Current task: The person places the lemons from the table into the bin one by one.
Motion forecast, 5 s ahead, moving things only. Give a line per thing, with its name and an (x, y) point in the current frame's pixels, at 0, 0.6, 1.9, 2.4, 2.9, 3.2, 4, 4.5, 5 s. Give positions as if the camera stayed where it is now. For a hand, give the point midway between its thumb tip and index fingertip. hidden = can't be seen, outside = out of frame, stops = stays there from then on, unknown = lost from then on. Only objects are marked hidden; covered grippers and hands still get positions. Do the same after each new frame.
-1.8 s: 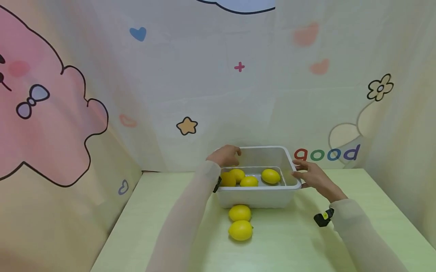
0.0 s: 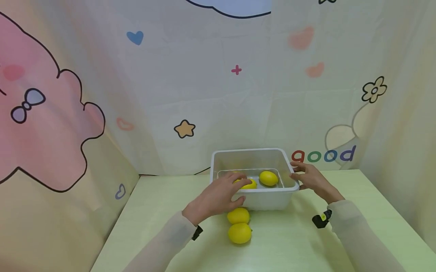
yellow lemon: (240, 233) (240, 233) (240, 233) (242, 234) (242, 241) (242, 243) (241, 240) (242, 223) (242, 211)
left hand: (248, 187) (250, 208) (247, 226) (248, 230) (248, 238) (248, 239) (247, 237) (248, 221) (249, 210)

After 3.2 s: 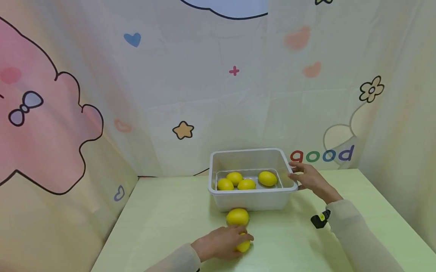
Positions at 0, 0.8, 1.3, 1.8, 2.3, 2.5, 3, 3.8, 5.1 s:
yellow lemon: (241, 243) (240, 240) (241, 224) (241, 212) (241, 196) (241, 189) (238, 178) (237, 162) (238, 151)
left hand: (247, 240) (247, 237) (247, 222) (248, 210) (247, 196) (247, 189) (245, 177) (243, 162) (242, 153)

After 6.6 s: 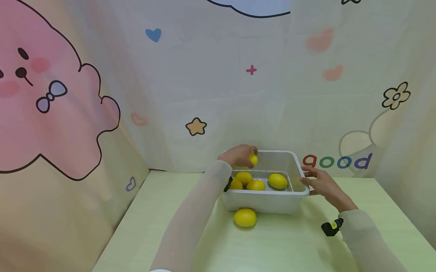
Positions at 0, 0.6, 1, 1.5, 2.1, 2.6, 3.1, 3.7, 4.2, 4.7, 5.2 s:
yellow lemon: (252, 159) (250, 187) stops
left hand: (255, 159) (260, 156) (261, 156) (263, 162) (265, 171) (265, 179) (268, 194) (262, 208) (260, 212) (256, 213) (255, 216)

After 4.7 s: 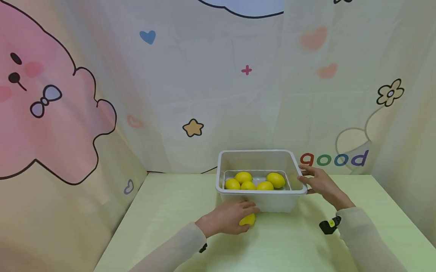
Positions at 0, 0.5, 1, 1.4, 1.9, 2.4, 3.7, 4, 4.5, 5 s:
yellow lemon: (246, 218) (246, 219) (246, 220) (244, 225) (243, 226) (243, 226) (248, 219) (249, 215) (248, 202) (244, 188)
left hand: (255, 213) (254, 215) (251, 218) (250, 224) (249, 225) (248, 226) (253, 220) (254, 215) (253, 203) (250, 189)

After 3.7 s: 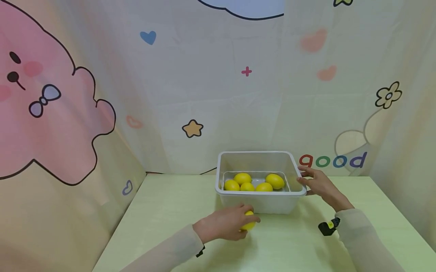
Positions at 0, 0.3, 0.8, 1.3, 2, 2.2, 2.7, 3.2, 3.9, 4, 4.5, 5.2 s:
yellow lemon: (247, 221) (248, 216) (247, 203) (243, 189) (239, 175) (240, 171) (242, 164) (246, 160) (246, 160) (247, 160) (253, 158) (259, 159)
left hand: (253, 221) (253, 216) (253, 205) (250, 190) (247, 177) (247, 173) (248, 166) (251, 163) (251, 161) (251, 161) (257, 159) (262, 159)

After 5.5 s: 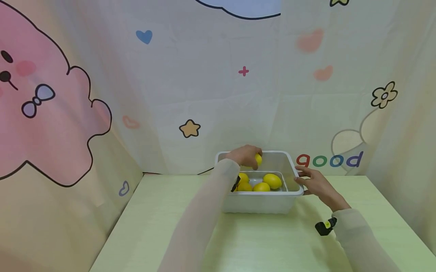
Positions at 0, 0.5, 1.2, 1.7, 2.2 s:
yellow lemon: (257, 159) (259, 185) stops
left hand: (259, 160) (258, 160) (254, 160) (245, 160) unknown

